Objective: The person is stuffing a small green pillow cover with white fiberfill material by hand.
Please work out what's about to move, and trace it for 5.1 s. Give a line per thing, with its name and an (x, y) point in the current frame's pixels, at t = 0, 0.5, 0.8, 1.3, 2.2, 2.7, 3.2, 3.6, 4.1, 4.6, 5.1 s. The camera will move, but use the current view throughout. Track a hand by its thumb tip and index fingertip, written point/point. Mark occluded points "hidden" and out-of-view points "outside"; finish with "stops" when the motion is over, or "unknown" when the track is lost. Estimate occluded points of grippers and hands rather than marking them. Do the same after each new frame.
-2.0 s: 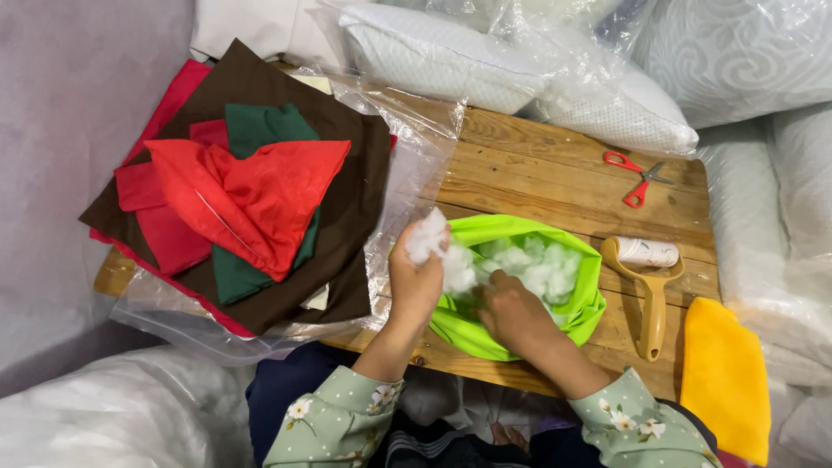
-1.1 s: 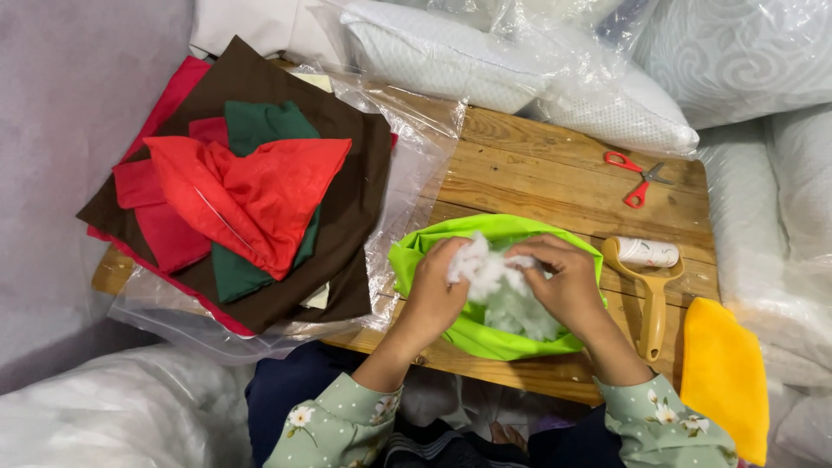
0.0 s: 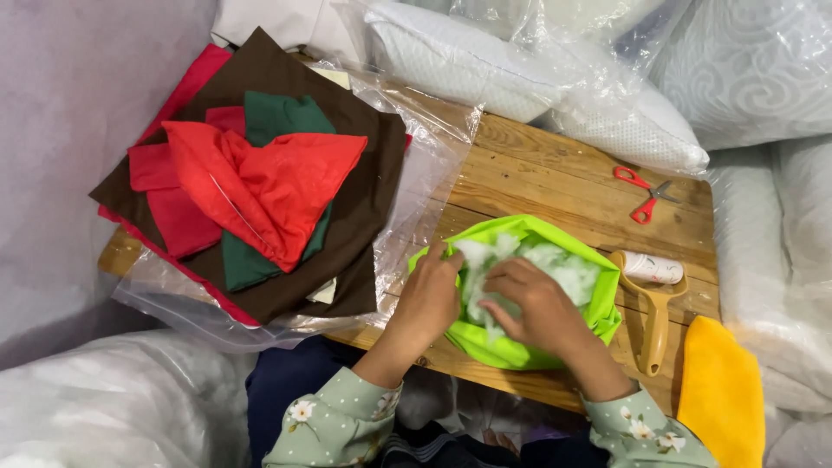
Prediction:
lime green pillow cover: (517, 291) (515, 291) (490, 291) (489, 289) (485, 289) (485, 296) (485, 298) (512, 280) (515, 287) (505, 297) (505, 297)
left hand: (449, 291)/(463, 264) (433, 282)/(433, 228) (507, 307)/(517, 289) (467, 283)/(463, 278) (464, 301)/(453, 273) (473, 313)/(465, 260) (411, 278)/(378, 260) (412, 255)/(397, 228) (427, 237)/(396, 214) outside outside
right hand: (484, 301)/(483, 286) (466, 308)/(469, 301) (533, 297)/(527, 294) (534, 301)/(526, 290) (504, 317)/(497, 278) (531, 348)/(518, 324) (580, 333)/(604, 315) (628, 278)/(632, 303) (626, 243)/(627, 229) (426, 323)/(420, 321) outside

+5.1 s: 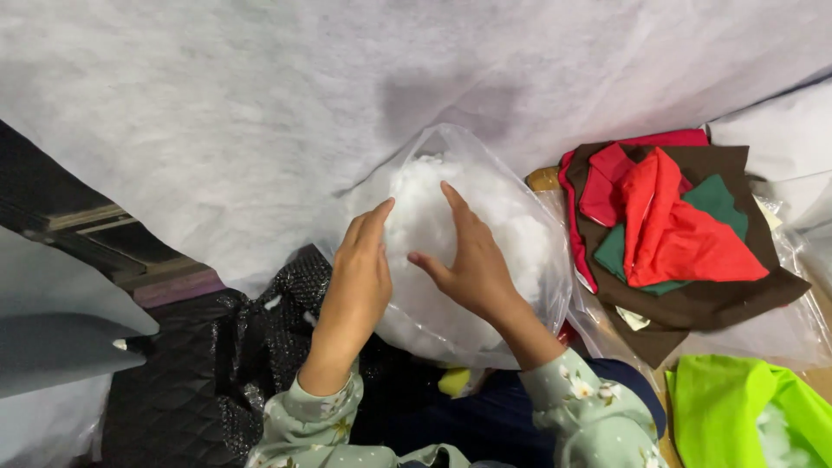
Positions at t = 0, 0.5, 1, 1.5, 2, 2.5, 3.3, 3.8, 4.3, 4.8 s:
clump of white fiberfill: (422, 227) (449, 234) (546, 192) (673, 284) outside outside (803, 426) outside outside (814, 448)
left hand: (382, 247)/(393, 201) (424, 286)/(395, 193) (469, 284)/(476, 187) (568, 421)/(536, 235) outside outside/(826, 381) (831, 424)/(823, 405) outside outside (816, 434)/outside
right hand: (412, 254)/(443, 188) (456, 280)/(452, 259) (559, 267)/(593, 245) (687, 334)/(726, 329) outside outside outside outside outside outside

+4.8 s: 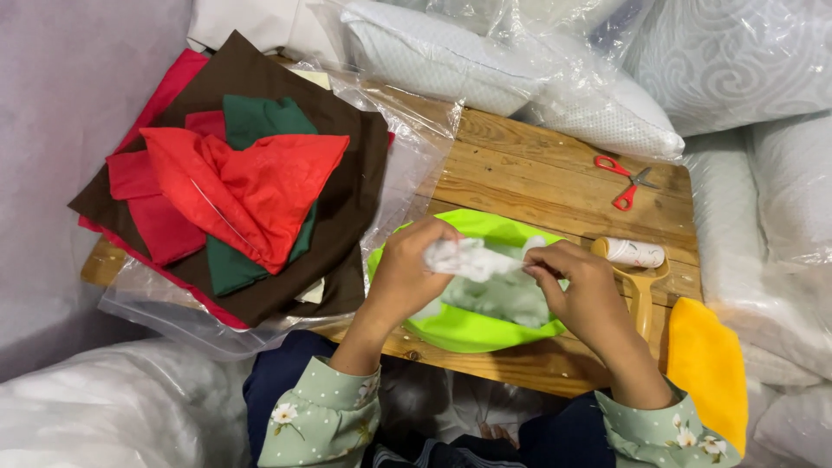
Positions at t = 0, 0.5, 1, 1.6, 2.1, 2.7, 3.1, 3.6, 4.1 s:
clump of white fiberfill: (468, 259) (396, 233) (455, 263) (480, 274) (422, 234) (459, 255) (466, 262) (413, 235) (463, 260)
left hand: (455, 258)/(456, 250) (380, 204)/(381, 203) (457, 249)/(443, 208) (480, 272)/(477, 238) (402, 203)/(417, 197) (479, 249)/(463, 237) (460, 233)/(448, 235) (424, 210)/(402, 202) (476, 242)/(460, 232)
right hand: (531, 269)/(522, 261) (519, 281)/(528, 283) (494, 284)/(480, 264) (525, 276)/(525, 257) (489, 294)/(490, 270) (524, 274)/(519, 236) (524, 274)/(518, 258) (509, 291)/(500, 278) (512, 279)/(514, 247)

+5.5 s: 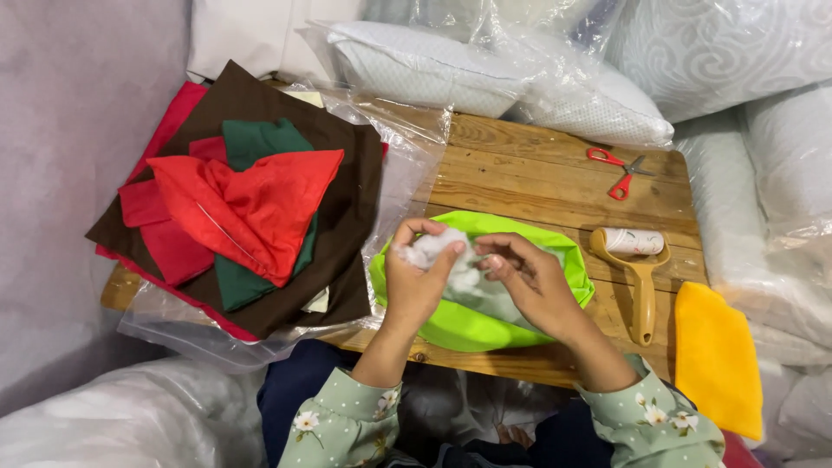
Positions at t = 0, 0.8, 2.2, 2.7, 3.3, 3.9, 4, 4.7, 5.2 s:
clump of white fiberfill: (445, 256) (395, 246) hidden hidden hidden hidden hidden hidden hidden
left hand: (460, 248)/(441, 233) (401, 212)/(386, 229) (504, 303)/(505, 281) (462, 274)/(461, 265) (455, 289)/(458, 261) (448, 285)/(468, 250) (447, 268)/(459, 239) (460, 277)/(458, 256) (452, 280)/(460, 269)
right hand: (489, 261)/(477, 239) (516, 263)/(512, 253) (576, 276)/(568, 267) (567, 247)/(568, 230) (517, 280)/(512, 254) (480, 295)/(477, 268) (475, 285)/(475, 263) (497, 269)/(495, 259) (498, 296)/(494, 291)

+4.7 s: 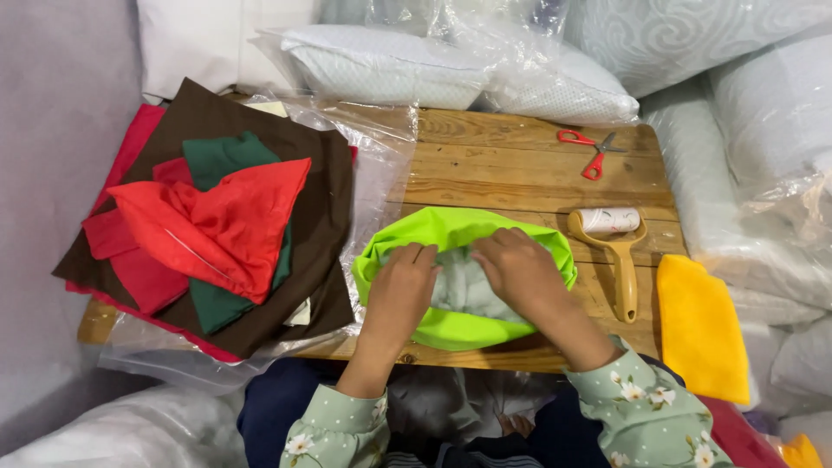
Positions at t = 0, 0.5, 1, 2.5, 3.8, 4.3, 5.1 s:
left hand: (439, 274)/(435, 253) (433, 277)/(441, 266) (426, 280)/(422, 232) (380, 269)/(378, 270) outside outside outside
right hand: (475, 262)/(473, 252) (480, 289)/(477, 284) (479, 268)/(473, 233) (484, 244)/(472, 238) outside outside outside

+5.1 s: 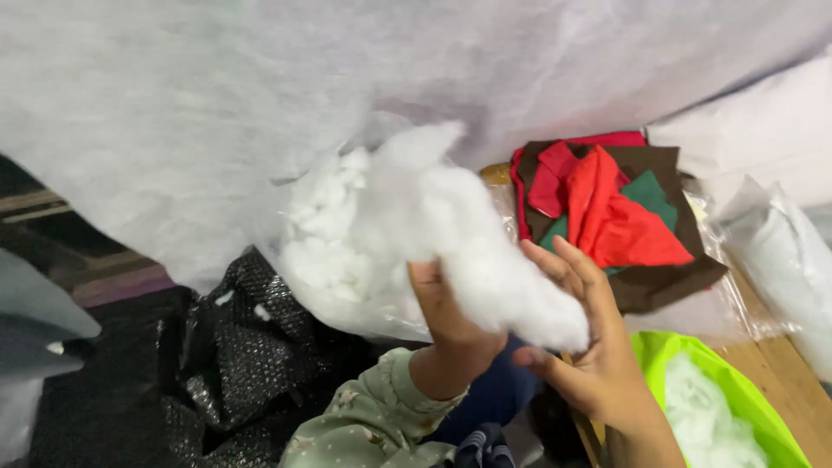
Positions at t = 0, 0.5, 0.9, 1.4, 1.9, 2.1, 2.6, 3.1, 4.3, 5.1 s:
clump of white fiberfill: (462, 241) outside (735, 409) (683, 336) (702, 439) (702, 424) (695, 405) (688, 394) (688, 381) (669, 306)
left hand: (472, 266)/(449, 227) (802, 401)/(819, 370) (757, 432)/(743, 399) (745, 343)/(680, 326) (701, 467)/(710, 439) (742, 448)/(736, 418) (707, 414)/(680, 383) (697, 405)/(677, 373) (708, 411)/(696, 386) (708, 362)/(691, 339)
right hand: (524, 358)/(562, 243) (815, 455)/(825, 454) outside/(784, 463) outside outside/(742, 448) outside outside outside (732, 455)/(724, 440) outside

